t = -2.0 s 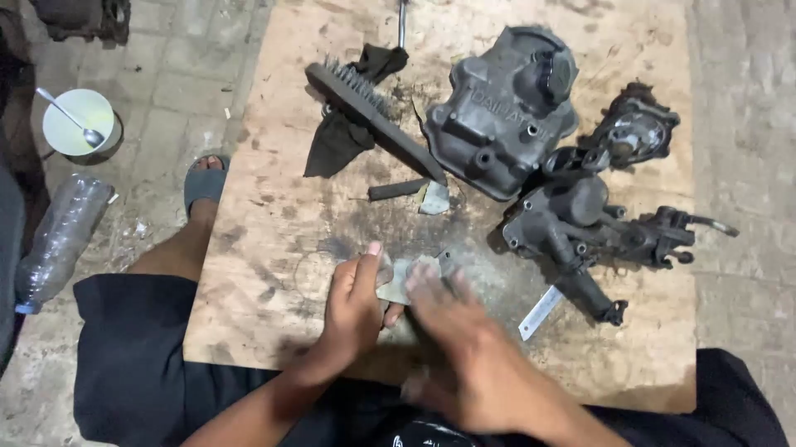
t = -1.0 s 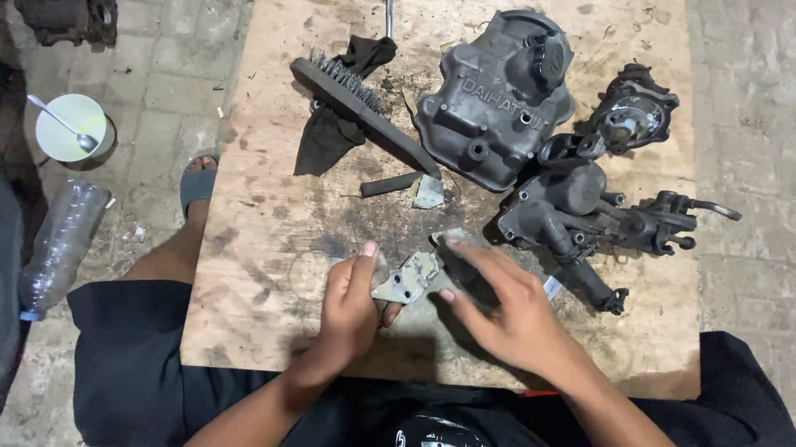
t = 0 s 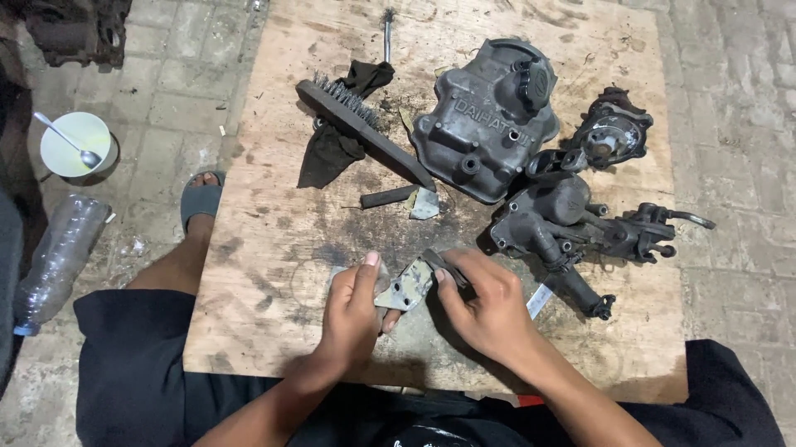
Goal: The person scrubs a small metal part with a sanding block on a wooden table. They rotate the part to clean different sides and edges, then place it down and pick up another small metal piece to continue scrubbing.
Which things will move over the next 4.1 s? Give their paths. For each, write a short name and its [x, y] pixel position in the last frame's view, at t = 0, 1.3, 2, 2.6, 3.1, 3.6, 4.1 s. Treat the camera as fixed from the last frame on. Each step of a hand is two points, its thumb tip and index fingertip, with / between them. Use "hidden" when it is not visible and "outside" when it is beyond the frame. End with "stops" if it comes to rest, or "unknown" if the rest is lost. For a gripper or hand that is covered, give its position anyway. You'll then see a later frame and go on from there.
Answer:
folded gray sandpaper pad: [444, 264] [433, 273] [417, 300] [407, 315] [408, 310] [424, 284] [439, 257]
left hand: [373, 250]/[384, 300] [377, 257]/[394, 292] [381, 263]/[396, 298] [381, 262]/[388, 302] [379, 254]/[388, 307] [381, 255]/[398, 295] [380, 258]/[400, 285]
right hand: [445, 274]/[439, 260] [423, 296]/[424, 279] [408, 322]/[417, 299] [419, 319]/[411, 312] [416, 339]/[404, 315] [448, 301]/[422, 283] [461, 268]/[443, 253]

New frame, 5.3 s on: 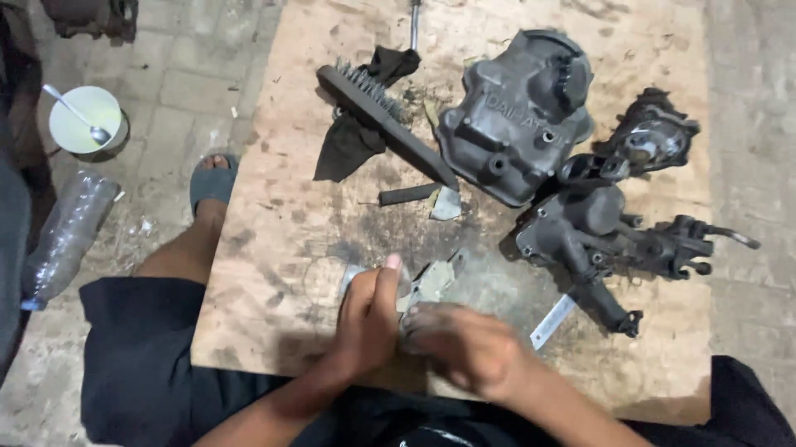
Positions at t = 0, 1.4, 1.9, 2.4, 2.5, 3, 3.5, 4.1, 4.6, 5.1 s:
folded gray sandpaper pad: [414, 323] [426, 320] [456, 265] [454, 258] [430, 290] [457, 260] [443, 277] [444, 264] [438, 281] [417, 307]
left hand: [392, 248]/[387, 311] [393, 243]/[405, 274] [393, 252]/[408, 298] [390, 252]/[398, 296] [391, 256]/[402, 299] [393, 257]/[404, 300] [391, 261]/[405, 302] [390, 261]/[403, 301] [391, 260]/[406, 299] [395, 267]/[398, 309]
right hand: [426, 372]/[409, 334] [449, 340]/[425, 325] [481, 291]/[449, 277] [479, 277]/[456, 258] [451, 309]/[432, 300] [478, 272]/[462, 255] [469, 286]/[445, 269] [466, 280]/[453, 262] [449, 300]/[435, 285] [439, 324]/[427, 312]

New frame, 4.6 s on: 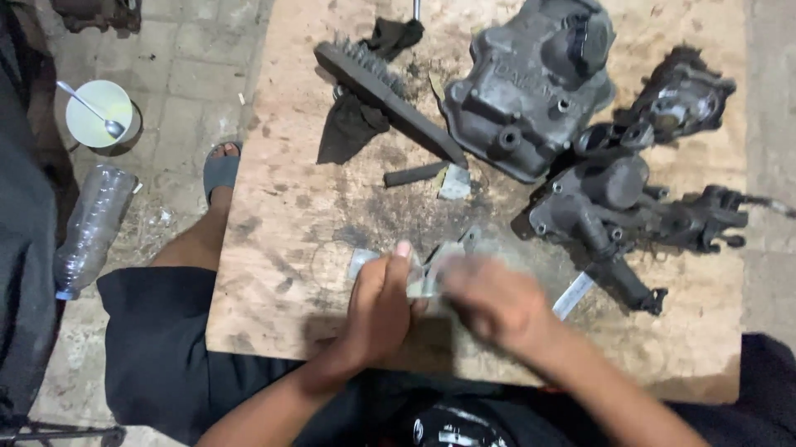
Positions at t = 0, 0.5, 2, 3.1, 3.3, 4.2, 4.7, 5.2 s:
folded gray sandpaper pad: [446, 271] [424, 297] [465, 252] [464, 249] [463, 252] [457, 262] stops
left hand: [400, 250]/[415, 289] [403, 257]/[407, 299] [410, 259]/[413, 307] [418, 266]/[419, 315] [419, 271]/[416, 320] [416, 266]/[407, 311] stops
right hand: [458, 290]/[443, 276] [447, 314]/[434, 303] [475, 272]/[460, 249] [476, 263]/[460, 243] [477, 268]/[465, 246] [465, 294]/[453, 259] [468, 283]/[457, 257] [469, 289]/[457, 256]

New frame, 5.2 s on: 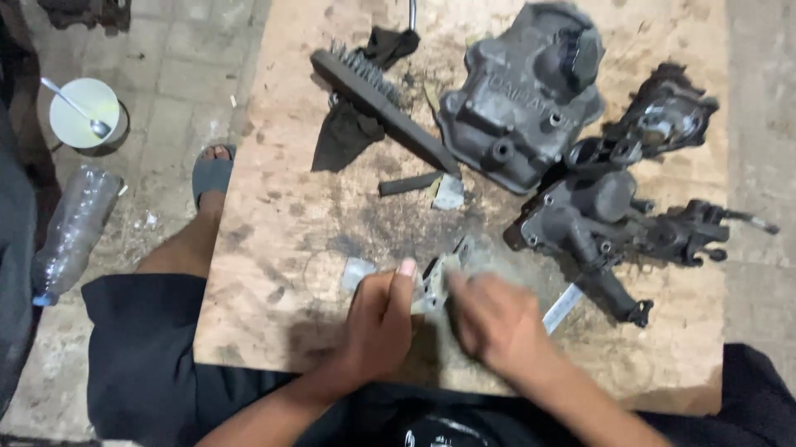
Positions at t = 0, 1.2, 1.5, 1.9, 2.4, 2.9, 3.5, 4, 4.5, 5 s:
small flat metal part with holes: [437, 281] [437, 278] [437, 279] [452, 286] [451, 290] [455, 290] stops
folded gray sandpaper pad: [453, 271] [458, 257] [463, 247] [481, 242] [502, 261] [507, 263] [505, 262] [495, 261] [487, 249] [483, 248]
left hand: [406, 274]/[393, 319] [405, 266]/[407, 316] [406, 266]/[408, 315] [419, 271]/[420, 321] [425, 275]/[426, 311] [436, 289]/[435, 313] [436, 287]/[432, 312] [436, 288]/[436, 311] [440, 283]/[435, 306] [447, 288]/[445, 310]
right hand: [462, 298]/[450, 266] [475, 268]/[450, 255] [477, 265]/[464, 243] [496, 249]/[490, 232] [500, 265]/[511, 226] [494, 271]/[497, 239] [505, 266]/[500, 239] [495, 288]/[489, 274] [508, 248]/[486, 226] [463, 197]/[460, 167]

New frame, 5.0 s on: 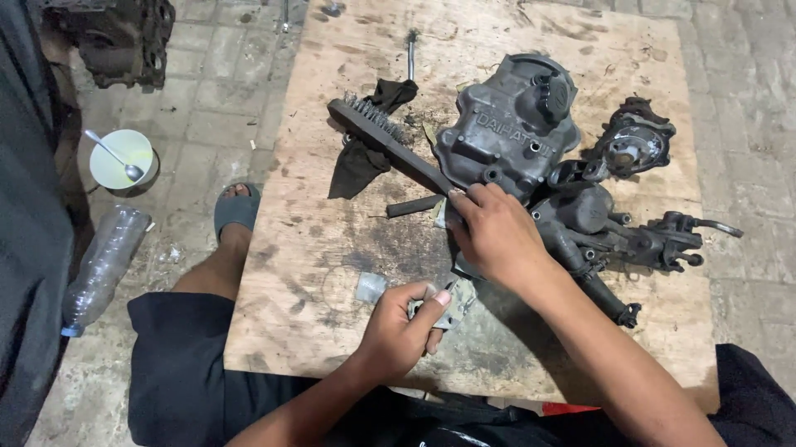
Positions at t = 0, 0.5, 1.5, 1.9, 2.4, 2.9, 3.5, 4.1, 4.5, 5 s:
small flat metal part with holes: [456, 302] [459, 300] [443, 298] [444, 301] [440, 306] [444, 306] [446, 302] [448, 294] [447, 304] [448, 302]
small yellow-edged sandpaper scrap: [443, 215] [447, 215] [492, 281] [488, 286] [451, 288] [465, 288] [465, 279] [441, 306] [472, 277] [478, 275]
left hand: [446, 302]/[446, 322] [446, 301]/[442, 324] [436, 296]/[430, 321] [438, 295]/[431, 326] [434, 293]/[433, 327] [431, 304]/[428, 331] [429, 301]/[425, 330] [428, 304]/[425, 331] [428, 303]/[417, 335] [427, 301]/[423, 328]
right hand: [456, 222]/[452, 197] [456, 229]/[441, 199] [511, 297]/[505, 271] [486, 296]/[497, 274] [455, 308]/[454, 301] [468, 305]/[461, 305] [465, 310]/[461, 295] [452, 327]/[448, 323] [468, 303]/[465, 284] [476, 298]/[477, 296]

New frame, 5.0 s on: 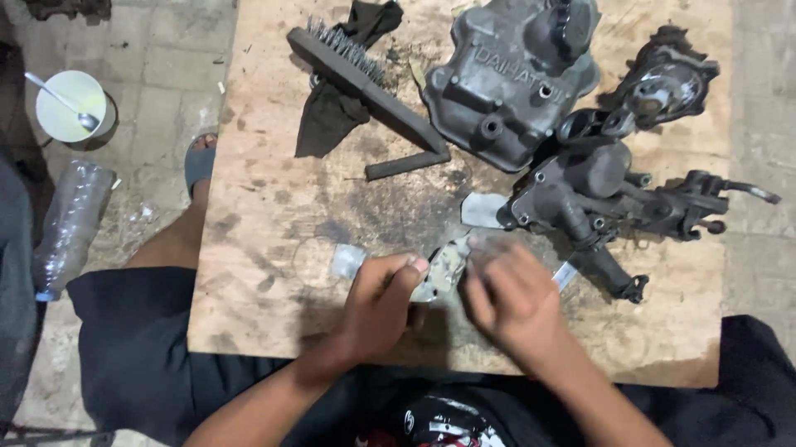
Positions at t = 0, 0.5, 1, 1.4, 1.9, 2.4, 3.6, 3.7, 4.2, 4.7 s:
small yellow-edged sandpaper scrap: [478, 243] [478, 249] [478, 252] [466, 259] [450, 267] [434, 277] hidden hidden hidden hidden
right hand: [474, 268]/[475, 266] [475, 270]/[473, 267] [474, 266]/[474, 278] [454, 293]/[452, 285] [447, 316]/[443, 298] [444, 300]/[439, 289] [455, 300]/[450, 291] [459, 292]/[456, 300] [462, 292]/[455, 285] [463, 308]/[457, 291]

